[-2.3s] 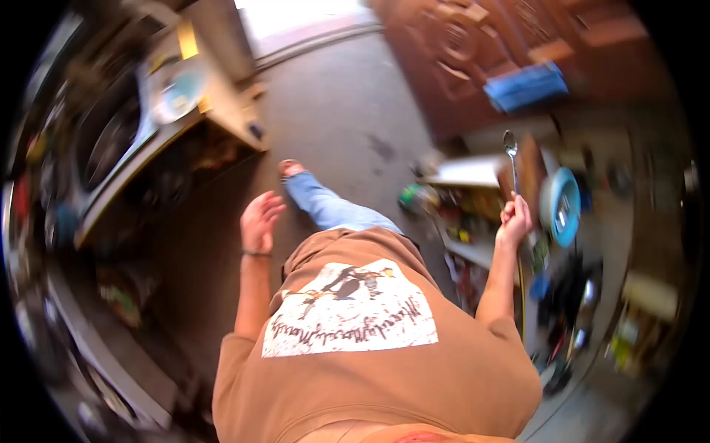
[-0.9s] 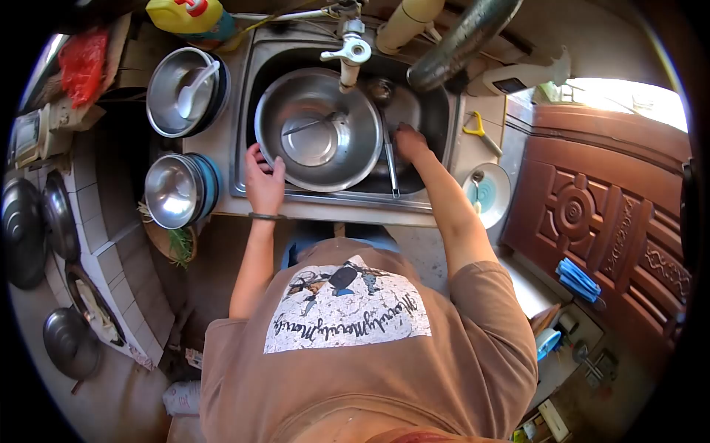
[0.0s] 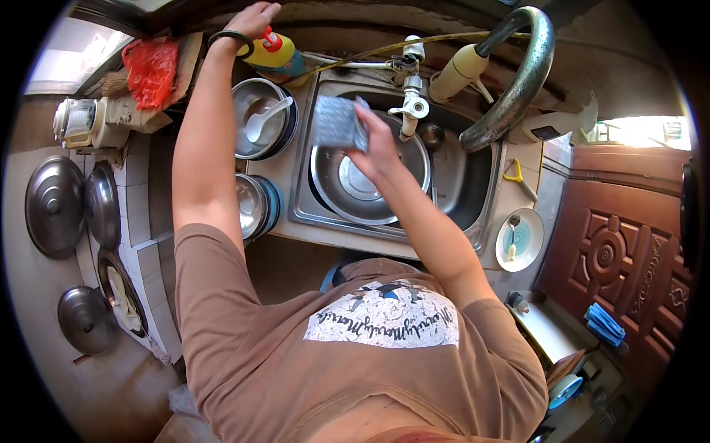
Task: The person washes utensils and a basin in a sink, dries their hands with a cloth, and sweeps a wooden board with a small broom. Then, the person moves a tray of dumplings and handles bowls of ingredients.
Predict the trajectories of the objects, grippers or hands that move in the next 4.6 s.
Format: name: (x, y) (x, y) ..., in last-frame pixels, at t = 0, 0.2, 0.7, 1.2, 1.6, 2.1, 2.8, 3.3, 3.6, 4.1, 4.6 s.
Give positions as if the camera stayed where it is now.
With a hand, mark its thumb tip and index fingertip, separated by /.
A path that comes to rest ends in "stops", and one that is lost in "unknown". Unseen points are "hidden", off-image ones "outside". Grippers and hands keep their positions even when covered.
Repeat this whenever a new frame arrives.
metal spoon: (356, 156) (356, 156) (356, 156) (356, 156) (378, 159) hidden hidden (359, 188) (367, 182) (407, 178) (450, 159)
gray scouring pad: (339, 123) (299, 69) (295, 69) (410, 169) (428, 184) (385, 174) (379, 178) (377, 177) (387, 162) (445, 155) (395, 203)
left hand: (274, 11)/(270, 7) (269, 26)/(278, 15) (282, 17)/(277, 12) (350, 143)/(348, 139) (366, 158)/(363, 151) (382, 183)/(382, 196) (370, 186)/(359, 190) (367, 191)/(357, 191) (372, 195)/(363, 192) (420, 200)/(406, 201) (329, 193)/(304, 183)
right hand: (360, 107)/(342, 104) (327, 44)/(300, 49) (325, 42)/(295, 49) (427, 153)/(411, 153) (443, 172)/(430, 173) (385, 175)/(386, 161) (383, 189)/(382, 171) (375, 192)/(371, 173) (383, 182)/(378, 163) (460, 150)/(447, 148) (393, 208)/(387, 192)

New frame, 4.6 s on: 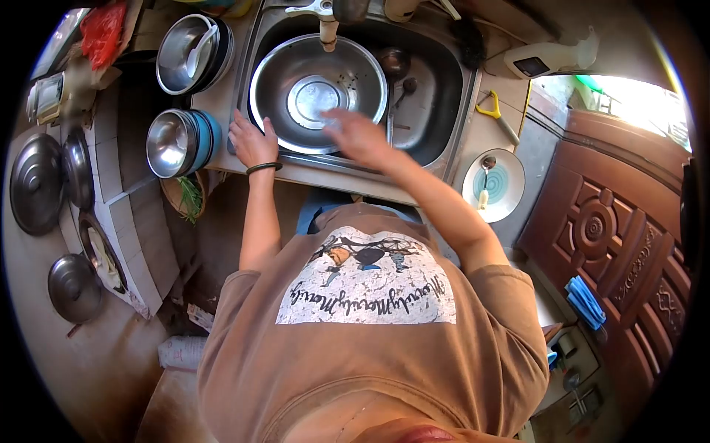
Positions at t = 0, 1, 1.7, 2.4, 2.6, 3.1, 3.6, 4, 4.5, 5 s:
large steel basin: (318, 94) (328, 94) (348, 91) (340, 91) (330, 86) (330, 85) (334, 87) (333, 87) (325, 83) (275, 79)
gray scouring pad: (332, 125) (293, 147) (297, 76) (354, 72) (289, 97) (361, 86) (319, 113) (296, 117) (297, 123) (363, 105)
left hand: (266, 119)/(239, 111) (270, 97)/(260, 86) (294, 92)/(280, 85) (291, 110)/(273, 92) (283, 105)/(265, 87) (282, 101)/(267, 84) (283, 102)/(268, 87) (283, 103)/(268, 89) (274, 98)/(260, 81) (237, 97)/(222, 78)
right hand: (327, 130)/(325, 114) (309, 149)/(298, 133) (295, 68)/(304, 68) (363, 61)/(370, 68) (297, 99)/(299, 90) (359, 94)/(355, 83) (328, 121)/(322, 102) (297, 117)/(295, 112) (306, 130)/(309, 122) (367, 106)/(375, 106)

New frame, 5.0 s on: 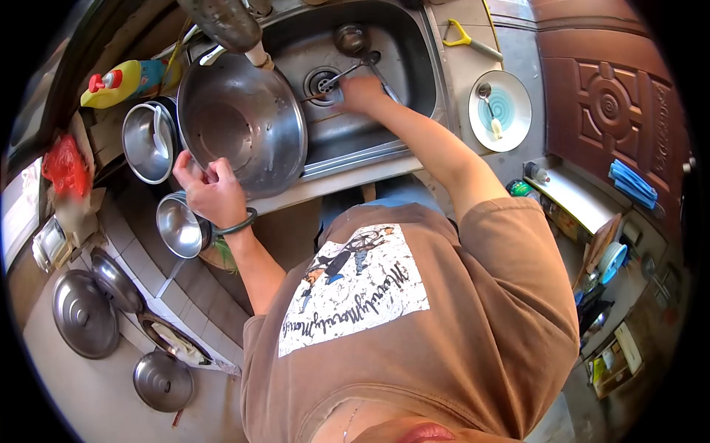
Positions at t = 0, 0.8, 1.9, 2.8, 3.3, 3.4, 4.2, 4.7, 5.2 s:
large steel basin: (241, 124) (228, 149) (309, 89) stops
gray scouring pad: (338, 97) (301, 102) (327, 110) (320, 70) (289, 112) (301, 111) (304, 73) (295, 83) (284, 108)
pair of wooden chopsticks: (322, 96) (344, 93) (310, 126) (295, 108) (290, 106) (288, 109) (299, 110) (291, 119) (288, 102)
left hand: (216, 161)/(192, 152) (202, 194)/(180, 187) (313, 106)/(327, 120) (300, 109)/(314, 113) (299, 114)/(301, 123) (301, 116)/(300, 126) (299, 127)/(305, 147) (289, 133)/(290, 155) (293, 139)/(291, 152)
right hand: (342, 96)/(350, 92) (310, 99)/(309, 95) (309, 91)/(312, 98) (306, 68)/(317, 73) (296, 91)/(293, 105) (299, 96)/(294, 104) (307, 72)/(304, 81) (301, 79)/(299, 87) (292, 94)/(291, 101)

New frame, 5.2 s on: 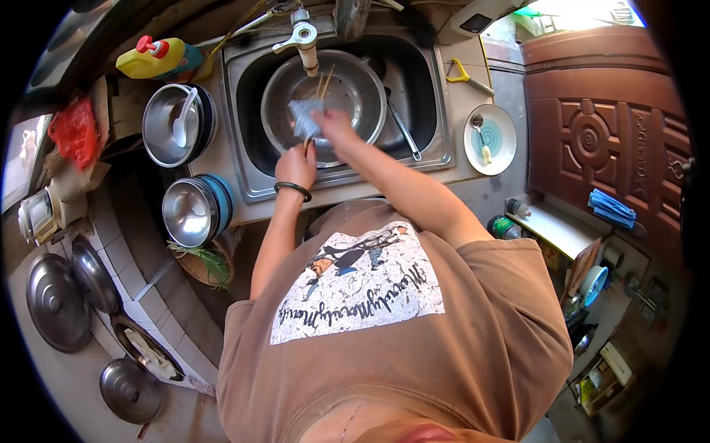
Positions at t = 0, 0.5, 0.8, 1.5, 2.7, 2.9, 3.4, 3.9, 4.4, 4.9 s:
gray scouring pad: (306, 117) (371, 70) hidden hidden hidden hidden hidden hidden hidden hidden
pair of wooden chopsticks: (317, 109) (311, 133) (309, 110) hidden (261, 119) stops
left hand: (314, 144)/(308, 157) (308, 164)/(317, 185) (324, 119)/(335, 117) (328, 75)/(330, 75) (315, 81)/(340, 70) (308, 81)/(324, 79) (295, 77)/(301, 92) (301, 82)/(309, 92) (296, 97)/(304, 96) (298, 110)/(302, 105)
right hand: (316, 105)/(313, 112) (375, 66)/(376, 70) (359, 66)/(361, 52) (321, 44)/(313, 45) (328, 44)/(299, 48) (313, 57)/(290, 65) (315, 106)/(307, 96) (311, 114)/(304, 108) (324, 104)/(315, 101) (314, 98)/(308, 91)

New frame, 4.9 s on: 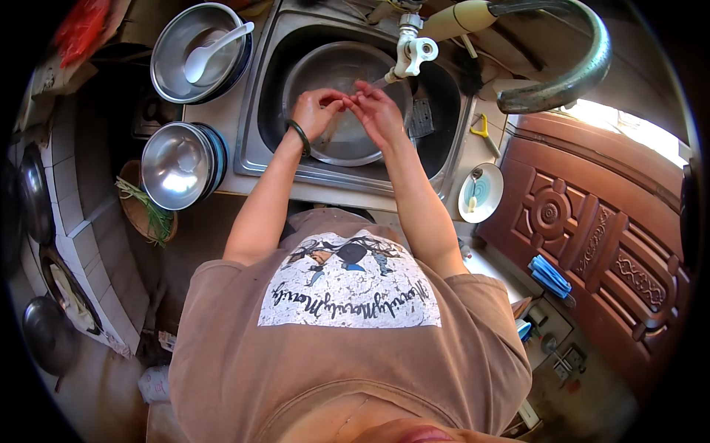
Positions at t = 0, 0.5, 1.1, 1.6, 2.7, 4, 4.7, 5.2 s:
pair of wooden chopsticks: (335, 116) (335, 116) (335, 116) (335, 116) (335, 116) (335, 116) (335, 116) (343, 102)
left hand: (341, 101)/(345, 97) (360, 103)/(365, 103) (356, 100)/(357, 104) (344, 96)/(346, 89) (361, 101)/(362, 97) (362, 108)/(354, 107) (373, 101)/(368, 98) (373, 114)/(376, 105)
right hand: (361, 96)/(357, 86) (379, 95)/(376, 87) (374, 90)/(366, 81) (371, 76)/(363, 70) (373, 79)/(366, 77) (372, 84)/(363, 83) (382, 91)/(377, 79) (365, 78)/(364, 82)

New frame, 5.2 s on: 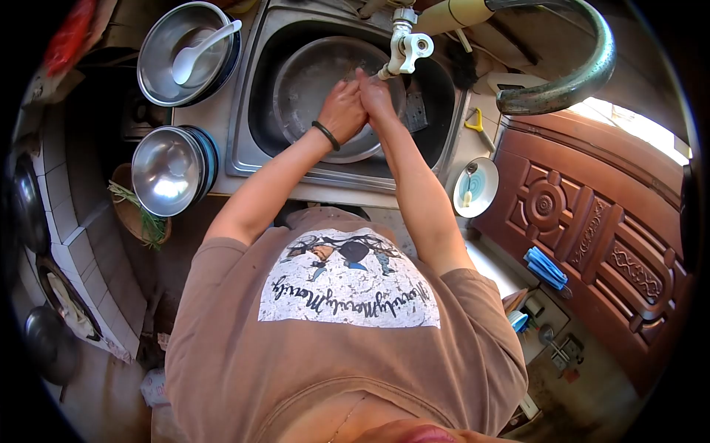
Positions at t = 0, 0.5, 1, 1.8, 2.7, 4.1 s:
large steel basin: (338, 100) (338, 100) (338, 100) (338, 100) (343, 103) (352, 132)
pair of wooden chopsticks: (337, 97) (338, 93) (357, 100) (413, 126) (215, 76) (215, 76)
left hand: (366, 111)/(369, 101) (316, 114)/(306, 100) (368, 98)/(366, 88) (367, 86)/(356, 90) (302, 89)/(285, 71) (301, 138)/(281, 146)
right hand: (357, 75)/(356, 78) (332, 75)/(336, 76) (365, 89)/(364, 85) (436, 139)/(432, 135) (311, 109)/(323, 81) (402, 141)/(404, 142)

